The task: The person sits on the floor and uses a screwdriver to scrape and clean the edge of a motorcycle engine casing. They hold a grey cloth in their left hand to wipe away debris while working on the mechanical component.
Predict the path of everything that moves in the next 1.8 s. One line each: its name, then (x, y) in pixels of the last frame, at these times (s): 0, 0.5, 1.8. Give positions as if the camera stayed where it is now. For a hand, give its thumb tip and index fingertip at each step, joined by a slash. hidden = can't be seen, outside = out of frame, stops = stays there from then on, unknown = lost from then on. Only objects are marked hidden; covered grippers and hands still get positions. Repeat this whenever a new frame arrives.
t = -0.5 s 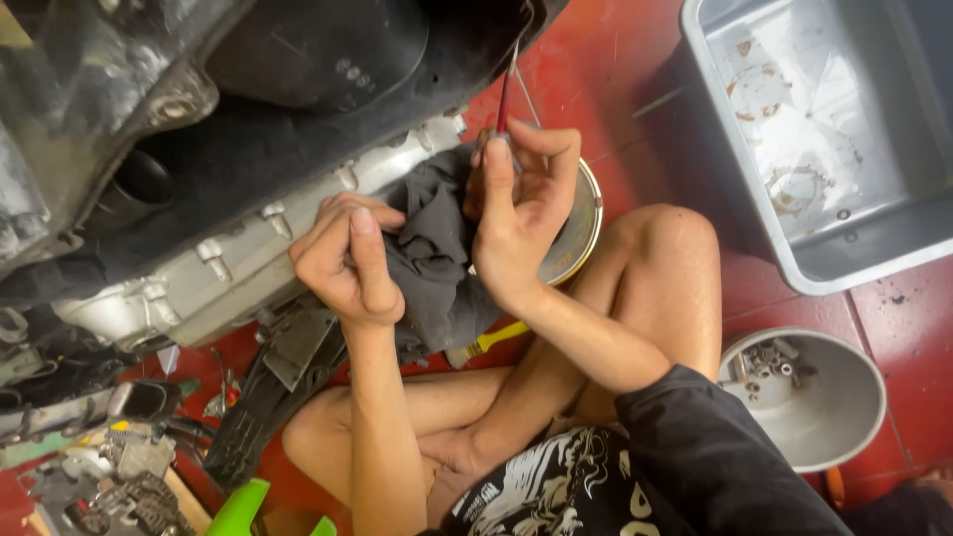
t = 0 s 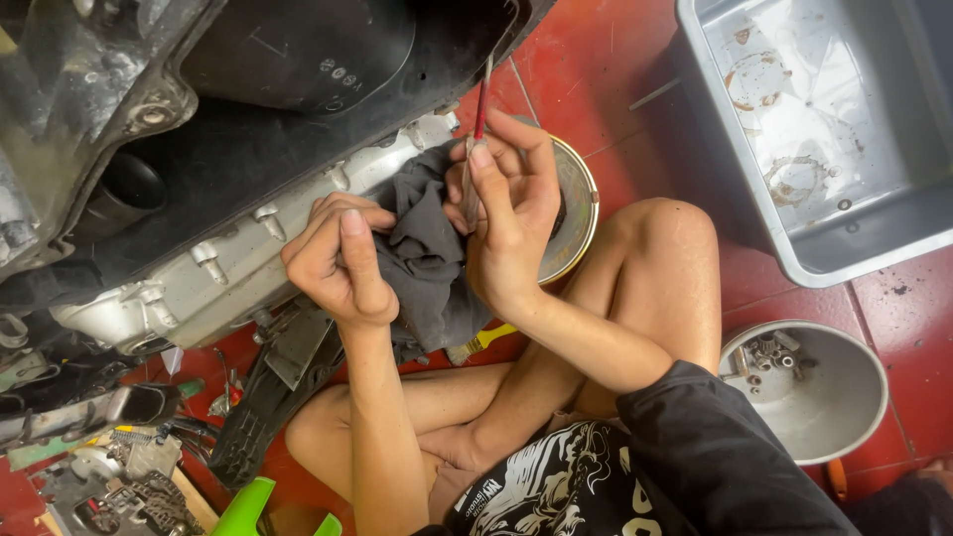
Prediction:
right hand: (482, 146)/(491, 119) (480, 151)/(450, 136) (480, 151)/(461, 130)

